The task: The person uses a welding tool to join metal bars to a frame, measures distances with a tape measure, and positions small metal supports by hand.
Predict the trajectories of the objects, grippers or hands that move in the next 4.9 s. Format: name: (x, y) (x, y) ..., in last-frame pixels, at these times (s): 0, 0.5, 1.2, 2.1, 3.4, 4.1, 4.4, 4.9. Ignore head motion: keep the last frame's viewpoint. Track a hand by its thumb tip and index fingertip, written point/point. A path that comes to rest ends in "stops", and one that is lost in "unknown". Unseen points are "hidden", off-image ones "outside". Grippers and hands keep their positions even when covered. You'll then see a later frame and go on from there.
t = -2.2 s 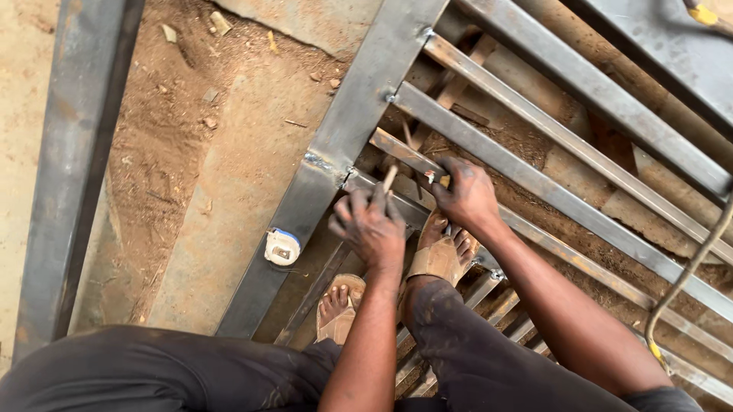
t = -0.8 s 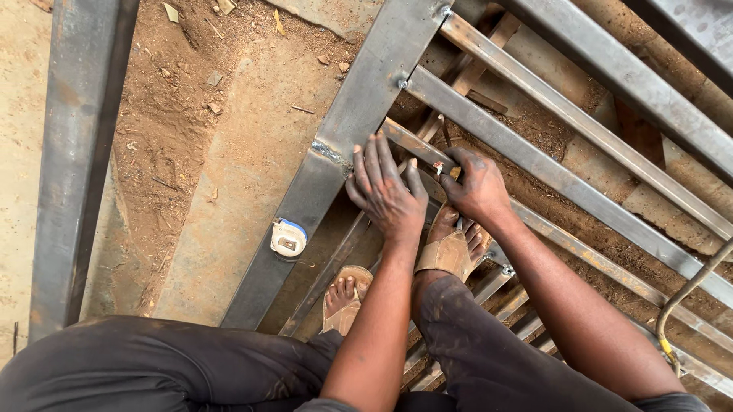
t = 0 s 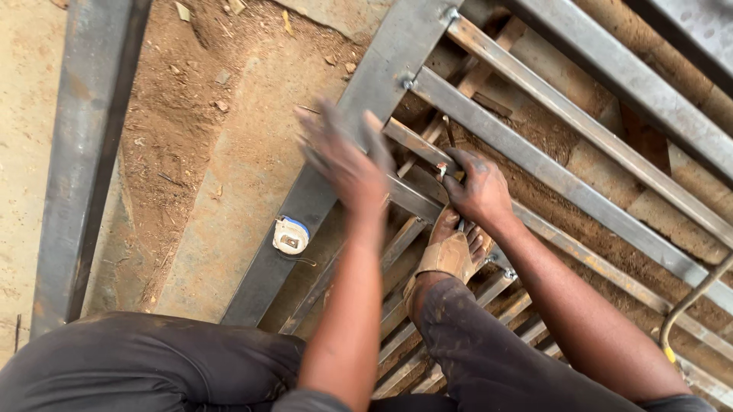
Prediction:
thin square metal bar: (555, 236) (549, 236) (535, 234) (421, 144) (556, 225) (554, 225) (554, 223) (550, 220)
left hand: (373, 119)/(319, 95) (344, 42)/(348, 62) (334, 43)/(335, 68) (246, 141)/(243, 129) (410, 160)/(404, 155) stops
right hand: (443, 177)/(448, 151) (391, 180)/(390, 138) (376, 185)/(366, 140) (455, 143)/(477, 144) (428, 160)/(434, 134) (424, 155)/(438, 131) stops

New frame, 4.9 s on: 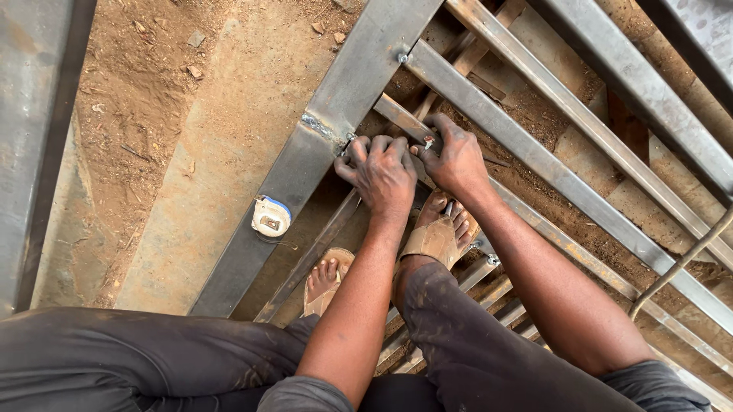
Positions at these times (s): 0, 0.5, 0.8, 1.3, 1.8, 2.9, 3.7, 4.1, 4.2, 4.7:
white and blue tape measure: (270, 217) (270, 217) (270, 217) (270, 217) (270, 217) (374, 180) (329, 196) stops
thin square metal bar: (541, 221) (536, 222) (529, 219) (533, 218) (535, 220) (395, 118) (528, 227) (524, 223) stops
left hand: (402, 158)/(400, 152) (402, 153)/(400, 150) (403, 152)/(399, 150) (402, 142)/(387, 109) (391, 142)/(375, 101) (392, 175)/(364, 137) (332, 187)/(328, 177) (334, 183)/(331, 177) stops
right hand: (414, 152)/(428, 124) (413, 155)/(424, 127) (414, 157)/(424, 127) (415, 155)/(427, 128) (414, 155)/(427, 128) (397, 163)/(395, 156) (422, 163)/(435, 139) stops

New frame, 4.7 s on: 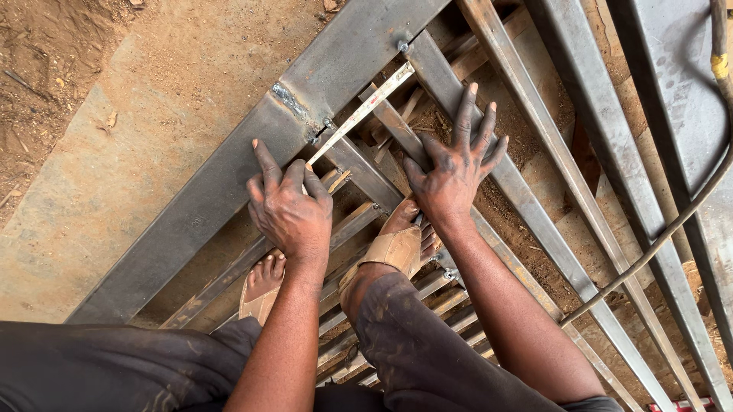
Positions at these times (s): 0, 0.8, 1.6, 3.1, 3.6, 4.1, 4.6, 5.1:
white and blue tape measure: (301, 185) (274, 204) (265, 220) (225, 177) stops
welding electrode holder with cable: hidden hidden hidden outside (658, 6) (612, 100) (489, 158) (531, 206)
thin square metal bar: (499, 248) (495, 244) (494, 246) (479, 221) stops
left hand: (305, 172)/(302, 167) (281, 188)/(276, 184) (270, 207)/(266, 201) (393, 140)/(275, 118) (401, 132)/(278, 113) (371, 121)/(269, 110) (125, 126)/(121, 121) (95, 103)/(87, 105)
right hand: (404, 165)/(419, 147) (407, 161)/(421, 147) (406, 162)/(420, 143) outside unknown

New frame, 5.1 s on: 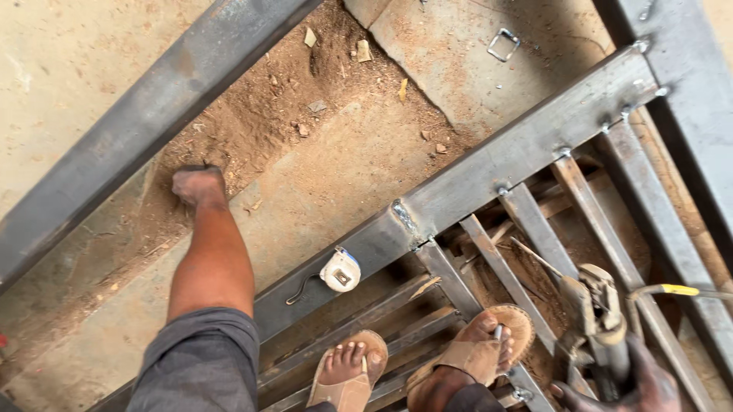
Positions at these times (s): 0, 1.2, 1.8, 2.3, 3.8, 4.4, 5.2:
welding electrode holder with cable: (602, 320) (533, 269) (522, 260) (512, 256) (509, 253) (509, 251) (520, 247)
left hand: (209, 169)/(202, 169) (431, 211)/(428, 202) (436, 217)/(438, 205) (427, 222)/(438, 205) (430, 224)/(440, 206) (429, 226)/(440, 207) (435, 217)/(436, 212)
right hand: (560, 383)/(614, 320) (499, 329)/(545, 277) (487, 317)/(537, 270) (481, 312)/(528, 269) (480, 310)/(525, 267) (481, 311)/(525, 266) (491, 310)/(535, 261)

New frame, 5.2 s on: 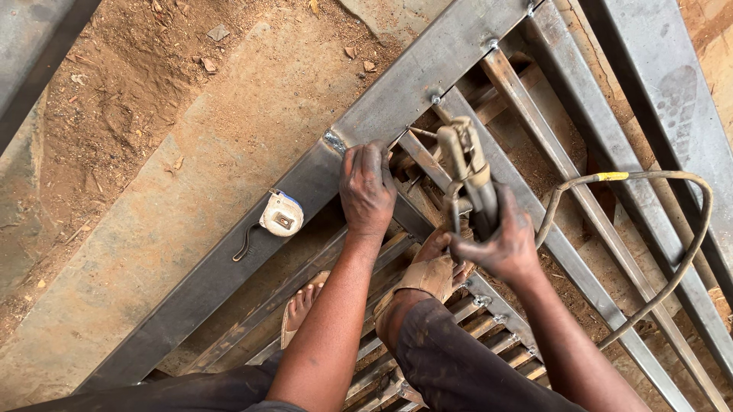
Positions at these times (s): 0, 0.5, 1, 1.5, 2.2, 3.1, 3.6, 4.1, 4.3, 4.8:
welding electrode holder with cable: (472, 174) (461, 178) (471, 177) (468, 181) (466, 182) (462, 179) (487, 177) (512, 163) stops
left hand: (383, 155)/(382, 149) (384, 153)/(379, 153) (383, 161)/(376, 151) (381, 159)/(375, 149) (391, 169)/(369, 158) (382, 154)/(371, 149) (404, 182)/(397, 179) (412, 189)/(406, 191) (409, 189)/(406, 194) (403, 192)/(400, 186)
right hand: (451, 240)/(488, 186) (444, 243)/(479, 191) (446, 240)/(485, 188) (443, 243)/(483, 191) (444, 242)/(479, 189) (443, 241)/(478, 187) (449, 234)/(492, 187) (462, 223)/(511, 178) stops

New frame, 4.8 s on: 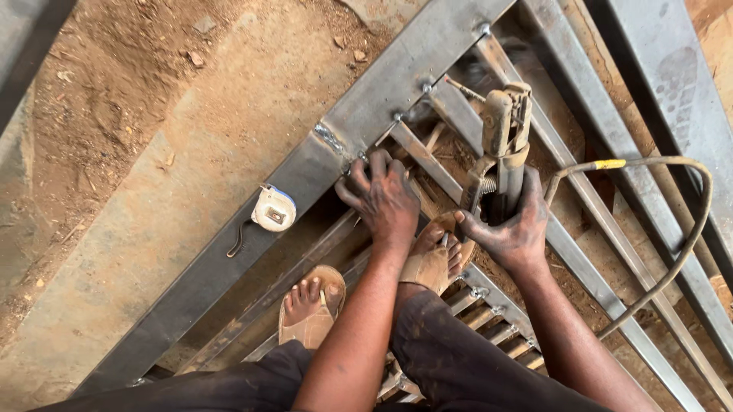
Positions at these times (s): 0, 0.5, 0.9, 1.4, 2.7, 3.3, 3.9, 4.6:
welding electrode holder with cable: (506, 149) (506, 144) (510, 144) (509, 142) (480, 165) (484, 165) stops
short thin metal rod: (385, 134) (385, 134) (385, 134) (385, 134) (385, 134) (385, 134) (385, 134) (366, 136)
left hand: (401, 182)/(399, 176) (400, 191)/(401, 180) (411, 182)/(405, 184) (407, 197)/(403, 183) (427, 162)/(422, 183) (371, 131)/(371, 140) (409, 122)/(388, 110) (370, 142)/(364, 142)
right hand: (459, 212)/(506, 166) (459, 209)/(508, 165) (461, 208)/(511, 164) (462, 206)/(512, 163) (455, 231)/(492, 176) (456, 229)/(493, 175) (456, 223)/(500, 168) (455, 223)/(499, 167)

